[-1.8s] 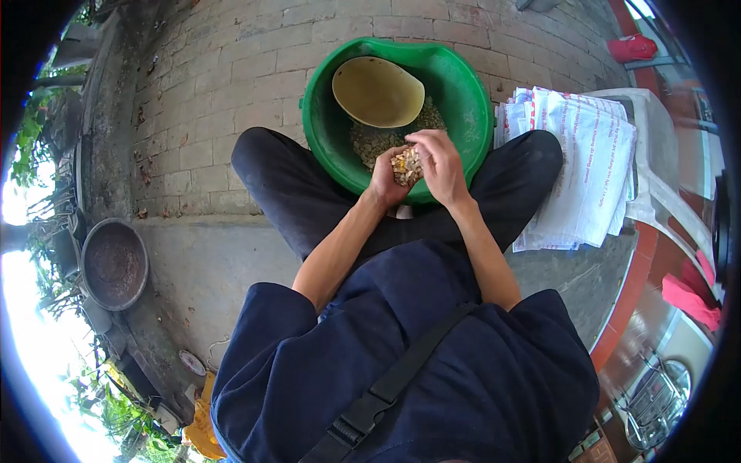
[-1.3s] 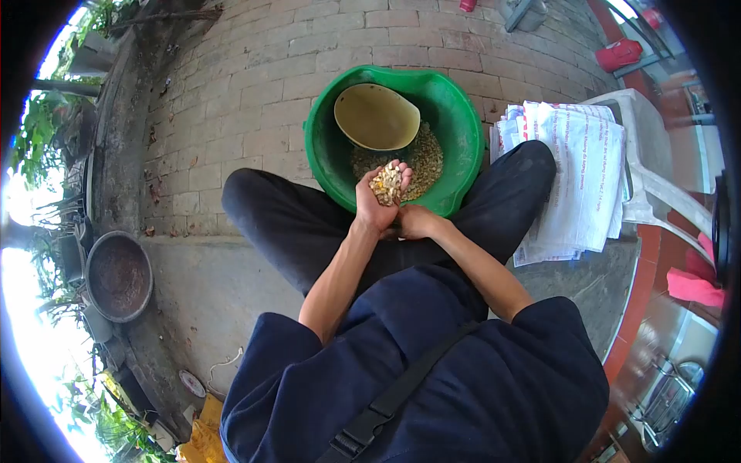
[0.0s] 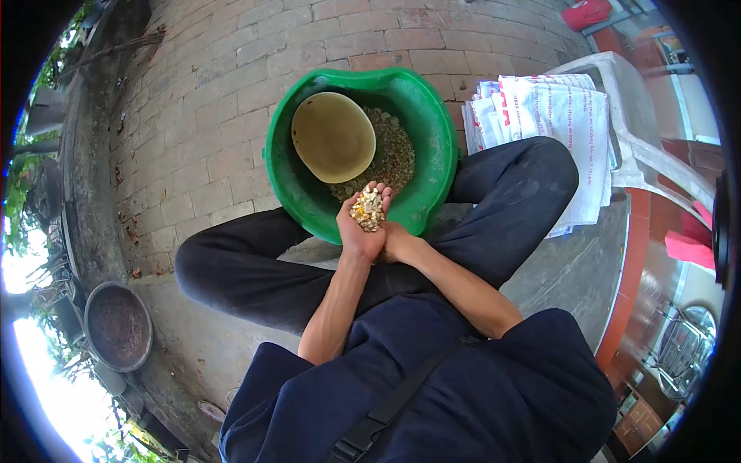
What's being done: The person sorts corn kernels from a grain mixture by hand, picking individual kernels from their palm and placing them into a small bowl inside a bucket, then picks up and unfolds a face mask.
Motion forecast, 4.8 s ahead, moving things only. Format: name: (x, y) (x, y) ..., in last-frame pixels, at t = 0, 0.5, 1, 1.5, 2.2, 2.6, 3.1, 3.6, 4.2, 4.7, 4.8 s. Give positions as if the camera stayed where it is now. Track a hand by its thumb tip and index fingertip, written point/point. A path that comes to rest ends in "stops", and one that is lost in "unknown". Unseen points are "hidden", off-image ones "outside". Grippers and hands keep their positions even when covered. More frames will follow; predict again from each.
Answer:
handful of corn kernels and grain: (368, 208) (298, 148) (300, 158) (321, 147) (351, 175) (380, 186) (385, 178) (388, 187) (385, 183) (397, 187) (393, 189)
left hand: (356, 195)/(374, 182) (281, 132)/(296, 112) (278, 142)/(294, 122) (292, 126)/(315, 99) (325, 151)/(341, 134) (363, 149)/(375, 139) (374, 153)/(406, 148) (378, 161)/(398, 156) (371, 156)/(398, 147) (387, 159)/(422, 160) (386, 160)/(416, 157)
right hand: (367, 253)/(369, 241) (398, 168)/(392, 157) (382, 89)/(364, 83) (368, 74)/(349, 63) (345, 138)/(332, 130) (380, 159)/(372, 152) (352, 95)/(333, 85) (391, 166)/(391, 152) (376, 162)/(374, 148) (378, 134)/(369, 117) (391, 175)/(384, 149)

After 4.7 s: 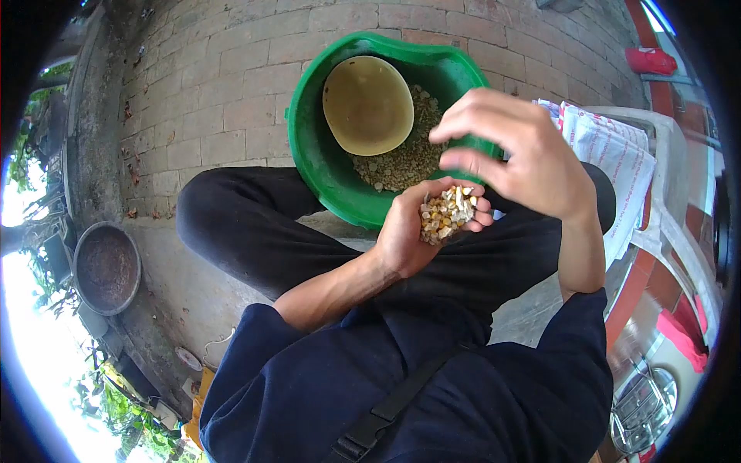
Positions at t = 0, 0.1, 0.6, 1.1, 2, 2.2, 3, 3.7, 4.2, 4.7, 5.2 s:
handful of corn kernels and grain: (447, 213) (442, 214) (438, 224) (444, 208) (427, 218) (425, 212) (431, 202) (415, 200) (428, 202) (418, 204) (418, 205)
left hand: (444, 178)/(481, 191) (443, 179)/(476, 185) (433, 176)/(451, 180) (440, 173)/(477, 183) (426, 171)/(445, 175) (421, 171)/(440, 174) (416, 163)/(450, 164) (411, 154)/(429, 160) (414, 163)/(441, 162) (413, 162)/(426, 162) (415, 163)/(431, 164)
right hand: (453, 160)/(450, 139) (452, 209)/(455, 180) (450, 216)/(451, 206) (450, 131)/(436, 92) (452, 211)/(438, 207) (451, 202)/(439, 197) (448, 183)/(439, 162) (443, 210)/(429, 201) (435, 177)/(429, 152) (437, 204)/(428, 187) (442, 197)/(428, 185)

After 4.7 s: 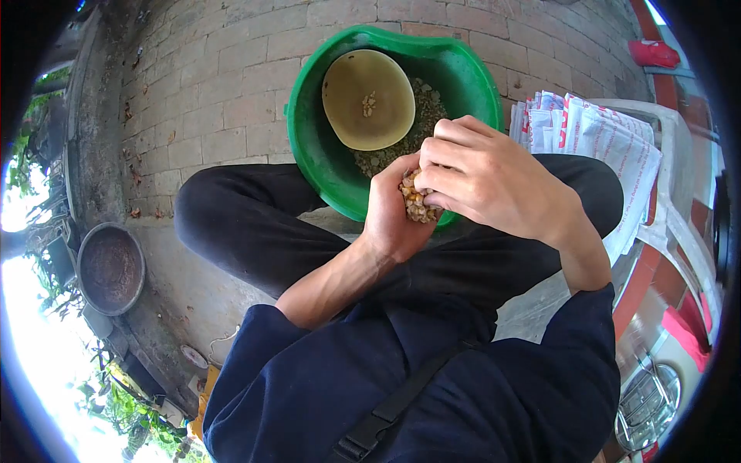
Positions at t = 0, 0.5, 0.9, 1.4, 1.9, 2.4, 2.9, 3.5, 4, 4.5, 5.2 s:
handful of corn kernels and grain: (418, 199) (418, 200) (429, 193) (431, 193) (422, 193) (412, 188) (415, 183) (419, 180) stops
left hand: (413, 156)/(426, 156) (415, 158)/(431, 158) (417, 153)/(445, 152) (423, 153)/(463, 160) (407, 151)/(437, 143) (403, 147)/(424, 138) (402, 146)/(423, 136) (406, 144)/(430, 140) (406, 141)/(433, 135) (403, 141)/(432, 138) (408, 143)/(442, 139)
right hand: (438, 199)/(429, 182) (443, 192)/(428, 180) (436, 151)/(433, 136) (449, 100)/(439, 82) (440, 190)/(428, 163) (436, 184)/(426, 170) (439, 180)/(430, 155) (426, 146)/(417, 125) (454, 166)/(444, 152) (447, 155)/(437, 138) (444, 142)/(429, 118)

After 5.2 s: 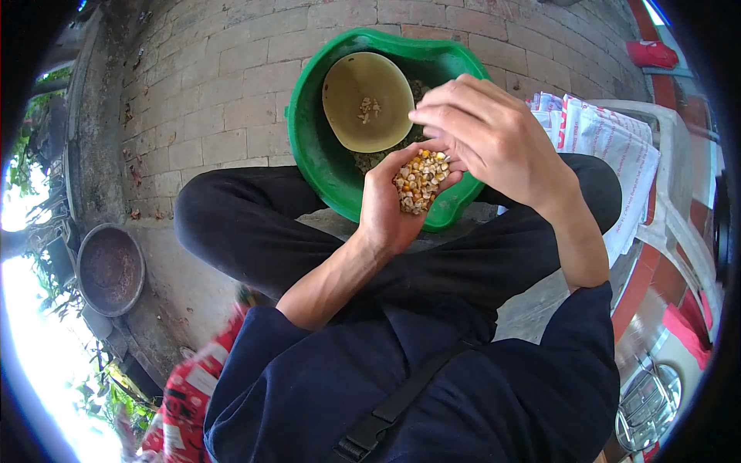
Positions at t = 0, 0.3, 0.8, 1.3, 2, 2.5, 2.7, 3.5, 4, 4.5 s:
handful of corn kernels and grain: (421, 179) (412, 186) (414, 191) (430, 189) (407, 186) (405, 190) (411, 194) (411, 188) (426, 184) (424, 185)
left hand: (408, 144)/(442, 140) (405, 144)/(422, 142) (407, 147)/(423, 145) (419, 152)/(450, 150) (395, 145)/(419, 134) (397, 148)/(416, 140) (401, 148)/(420, 141) (402, 149)/(420, 143) (411, 147)/(445, 143) (417, 150)/(446, 148)
right hand: (444, 142)/(429, 118) (430, 187)/(425, 168) (438, 180)/(431, 169) (422, 136)/(418, 111) (417, 188)/(409, 158) (421, 180)/(411, 170) (424, 173)/(415, 164) (433, 176)/(423, 169) (408, 134)/(400, 104) (428, 119)/(407, 97)

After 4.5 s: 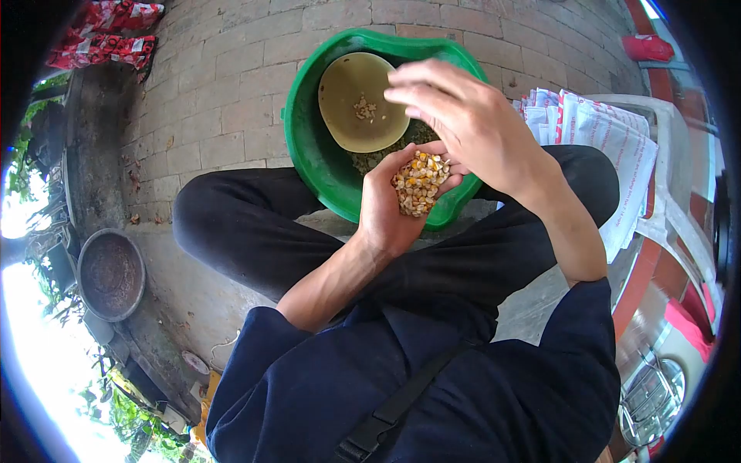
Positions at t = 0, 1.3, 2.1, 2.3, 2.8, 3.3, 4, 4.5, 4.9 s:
handful of corn kernels and grain: (420, 182) (426, 186) (418, 181) (405, 184) (405, 184) (422, 185) (422, 186) (421, 186) (410, 187)
left hand: (412, 147)/(442, 144) (413, 149)/(454, 148) (404, 145)/(440, 141) (396, 144)/(417, 134) (395, 140)/(414, 140) (408, 149)/(436, 144) (411, 146)/(454, 150) (410, 147)/(454, 150) (396, 145)/(427, 140)
right hand: (422, 115)/(401, 94) (420, 114)/(417, 103) (421, 128)/(415, 114) (433, 188)/(421, 171) (428, 177)/(423, 169) (413, 152)/(407, 140) (420, 105)/(431, 96) (417, 93)/(421, 83) (416, 151)/(408, 135)

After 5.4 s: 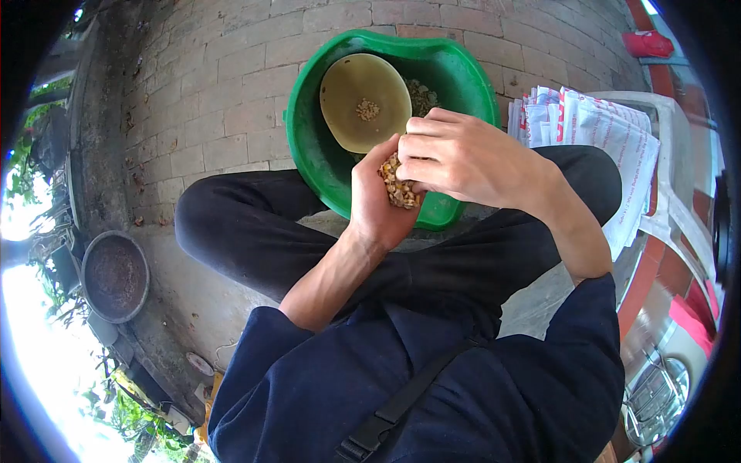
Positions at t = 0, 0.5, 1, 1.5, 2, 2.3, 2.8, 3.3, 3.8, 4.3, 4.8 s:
handful of corn kernels and grain: (398, 184) (397, 184) (415, 181) (419, 188) (417, 192) (416, 194) (395, 195) (399, 198) (413, 185) (412, 184) (392, 190)
left hand: (389, 137)/(407, 138) (389, 139)/(406, 137) (403, 143)/(442, 144) (409, 149)/(449, 156) unknown
right hand: (420, 182)/(411, 172) (425, 179)/(412, 175) (410, 130)/(405, 121) (402, 87)/(395, 76) (393, 77)/(373, 59) (408, 174)/(405, 152) (411, 202)/(401, 185) (411, 197)/(411, 186) (396, 121)/(386, 109) (411, 88)/(390, 63) (405, 201)/(391, 181)

